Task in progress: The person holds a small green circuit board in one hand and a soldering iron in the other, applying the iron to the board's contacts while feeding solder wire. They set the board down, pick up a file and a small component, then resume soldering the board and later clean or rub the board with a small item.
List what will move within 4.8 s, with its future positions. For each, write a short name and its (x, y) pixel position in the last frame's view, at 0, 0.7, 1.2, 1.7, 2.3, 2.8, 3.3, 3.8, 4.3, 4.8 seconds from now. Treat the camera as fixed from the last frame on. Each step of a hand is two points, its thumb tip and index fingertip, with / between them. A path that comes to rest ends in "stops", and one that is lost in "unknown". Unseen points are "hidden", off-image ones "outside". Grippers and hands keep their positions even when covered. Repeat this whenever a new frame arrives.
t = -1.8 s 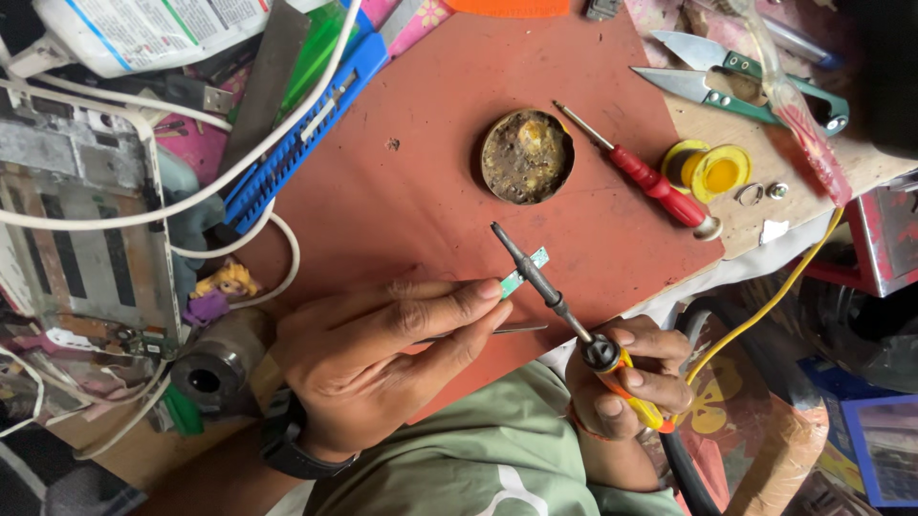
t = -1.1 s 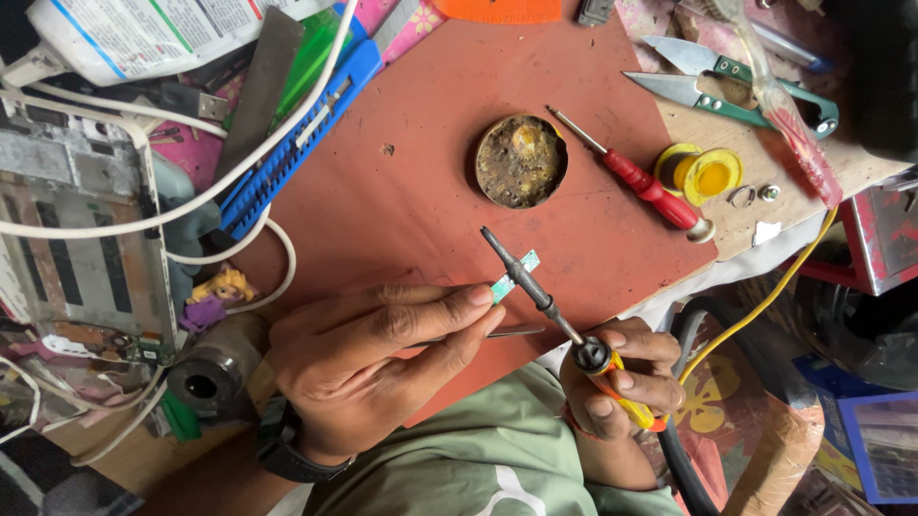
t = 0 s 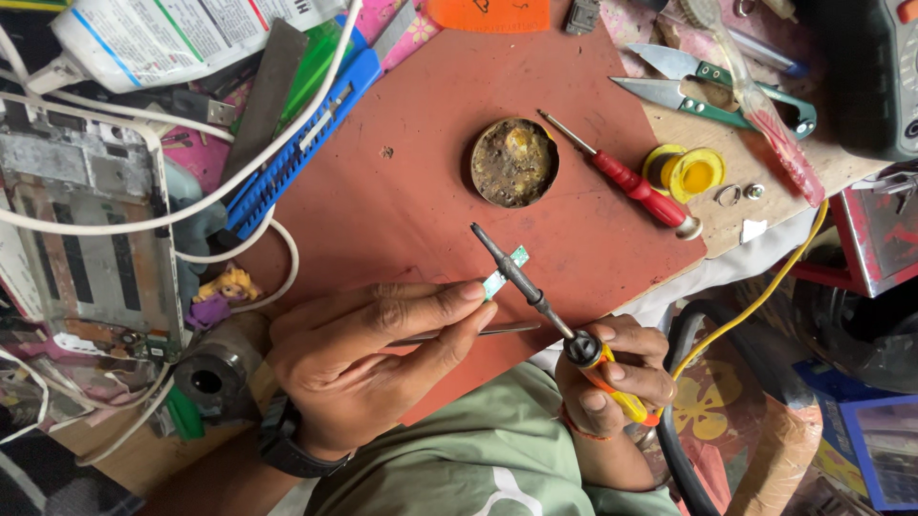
small green circuit board: (503, 272) (488, 279) (509, 279) (503, 293) (496, 315) (488, 306) (477, 318) (480, 325) (475, 339) (479, 327)
yellow and orange soldering iron: (577, 345) (560, 342) (584, 350) (581, 359) (574, 372) (562, 361) (553, 368) (565, 366) (570, 375) (566, 360)
left hand: (473, 309)/(465, 276) (465, 311)/(456, 281) (476, 321)/(466, 285) (468, 328)/(457, 298) (465, 352)/(455, 323) (459, 342)/(448, 316) (450, 349)/(439, 325) (451, 352)/(441, 329) (448, 365)/(434, 344) (454, 351)/(442, 333)
right hand: (592, 397)/(610, 375) (576, 389)/(594, 370) (606, 405)/(624, 381) (601, 416)/(620, 391) (593, 429)/(614, 406) (578, 414)/(596, 393) (566, 418)/(586, 400) (586, 415)/(600, 392) (590, 424)/(604, 403) (582, 407)/(597, 386)

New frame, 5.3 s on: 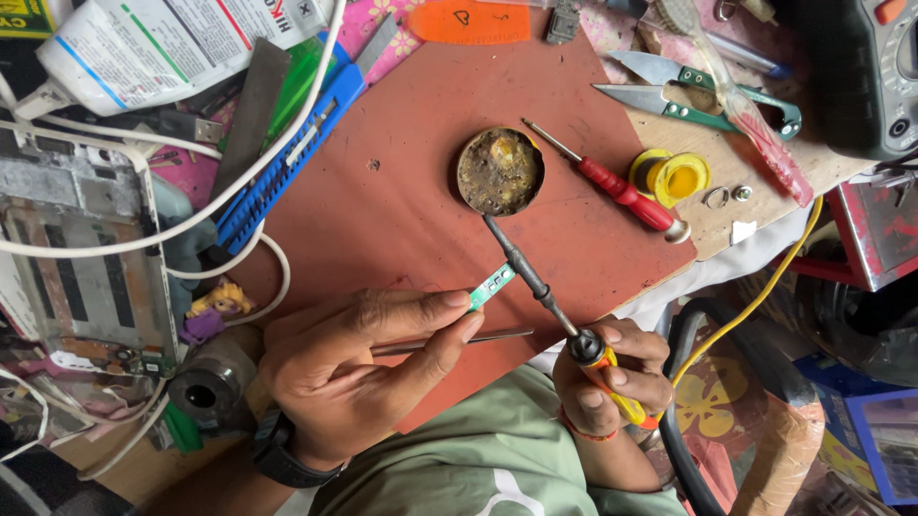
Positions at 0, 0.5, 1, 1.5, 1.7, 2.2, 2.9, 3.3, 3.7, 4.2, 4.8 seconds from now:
small green circuit board: (492, 285) (496, 277) (490, 292) (491, 296) (491, 292) (494, 292) (500, 282) (500, 276) (495, 271) (481, 265) (476, 275)
left hand: (461, 321)/(447, 294) (464, 316)/(451, 288) (461, 324)/(447, 296) (457, 335)/(442, 306) (459, 327)/(444, 300) (461, 329)/(446, 301) (471, 324)/(457, 290) (476, 317)/(459, 285) (481, 314)/(464, 283) (466, 309)/(449, 278) (461, 318)/(443, 287)
right hand: (594, 397)/(613, 381) (607, 396)/(624, 376) (591, 400)/(612, 388) (594, 408)/(615, 394) (592, 407)/(614, 391) (608, 413)/(630, 393) (590, 405)/(613, 398) (606, 405)/(632, 384) (604, 391)/(624, 365) (586, 392)/(609, 366) (580, 399)/(596, 376)

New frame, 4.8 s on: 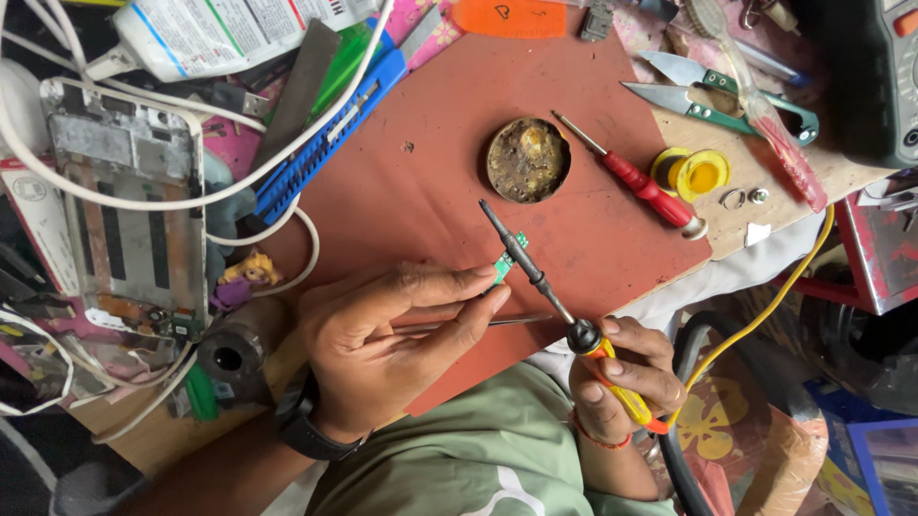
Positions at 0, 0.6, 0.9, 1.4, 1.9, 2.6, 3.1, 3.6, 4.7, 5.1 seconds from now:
small green circuit board: (509, 258) (522, 250) (530, 248) (531, 248) (531, 250) (525, 254) (523, 251) (523, 254) (516, 255) (511, 257)
left hand: (491, 300)/(478, 267) (502, 290)/(497, 259) (509, 292)/(500, 258) (513, 289)/(504, 256) (511, 292)/(502, 259) (505, 292)/(496, 259) (501, 294)/(496, 258) (500, 297)/(494, 261) (495, 293)/(486, 262) (487, 294)/(480, 263)
right hand: (593, 391)/(609, 369) (600, 388)/(613, 366) (608, 389)/(623, 366) (612, 389)/(626, 366) (610, 390)/(623, 367) (606, 393)/(620, 370) (604, 393)/(620, 369) (603, 394)/(619, 374) (599, 392)/(614, 370) (595, 398)/(611, 373)

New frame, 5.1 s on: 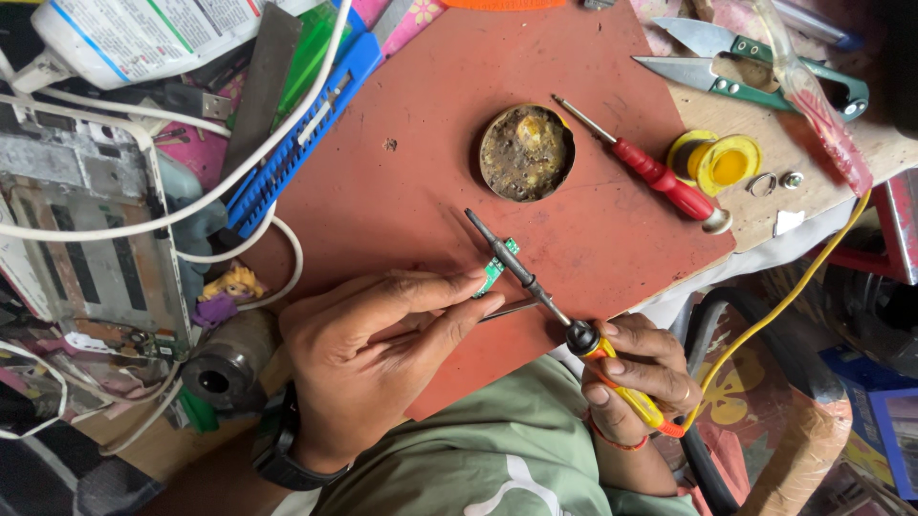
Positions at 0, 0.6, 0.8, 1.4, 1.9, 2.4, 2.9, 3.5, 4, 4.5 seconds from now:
yellow and orange soldering iron: (578, 333) (577, 334) (578, 334) (577, 338) (615, 343) (646, 350) (617, 364) stops
left hand: (474, 302)/(465, 273) (474, 303)/(465, 271) (474, 301)/(465, 270) (475, 303)/(463, 272) (472, 301)/(459, 273) (459, 286)/(452, 260) stops
right hand: (594, 393)/(610, 369) (594, 394)/(611, 367) (593, 394)/(609, 369) (595, 397)/(610, 370) (640, 398)/(655, 374) (675, 401)/(688, 372) (659, 409)/(668, 385) (660, 410)/(667, 384) (656, 413)/(663, 387) (652, 411)/(664, 387)

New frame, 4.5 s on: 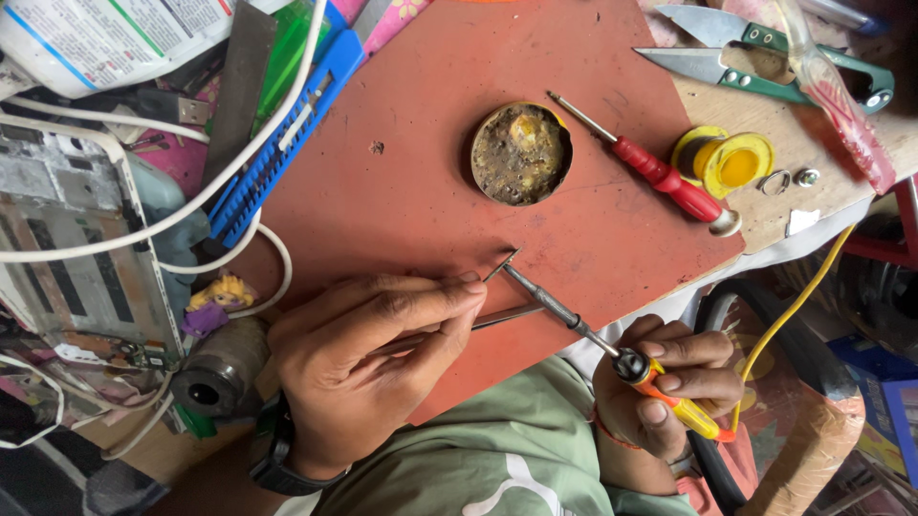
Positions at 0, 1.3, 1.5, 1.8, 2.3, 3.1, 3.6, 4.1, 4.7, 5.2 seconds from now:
small green circuit board: (499, 267) (455, 254) stops
yellow and orange soldering iron: (625, 361) (708, 332) (718, 347) (727, 350) (748, 376) (800, 404) (793, 404) (783, 394) outside (647, 339)
flat gray metal file: (240, 90) (240, 90) (240, 90) (240, 90) (206, 73) hidden (518, 302) (489, 299) (448, 272) (518, 270)
left hand: (464, 297)/(464, 276) (111, 448)/(93, 436) (39, 460)/(25, 443) (57, 462)/(40, 454) (209, 22)/(183, 26) unknown
right hand: (662, 408)/(673, 383) (749, 373)/(760, 335) (758, 391)/(767, 359) (765, 395)/(760, 372) (782, 423)/(774, 401) (827, 451)/(852, 426) (817, 454)/(828, 425) (803, 451)/(814, 416) outside (656, 398)/(670, 366)

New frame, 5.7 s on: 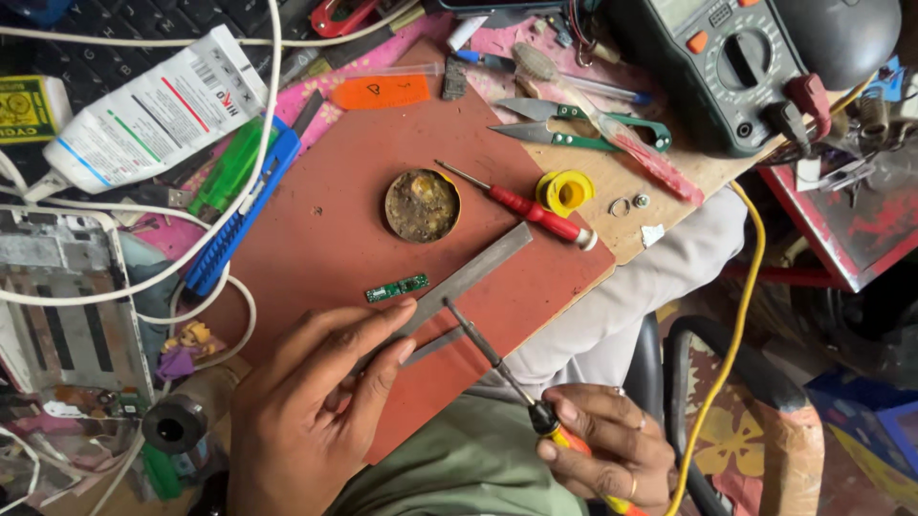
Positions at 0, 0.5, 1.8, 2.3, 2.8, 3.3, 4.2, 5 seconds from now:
yellow and orange soldering iron: (539, 413) (626, 367) (616, 387) (600, 345) (607, 367) (605, 356) (613, 369) (610, 341)
right hand: (585, 407)/(599, 399) (656, 405)/(648, 367) (599, 408)/(614, 392) (656, 380)/(617, 351) (625, 406)/(635, 391) (626, 411)/(630, 384) (617, 394)/(623, 395) (667, 378)/(636, 348)

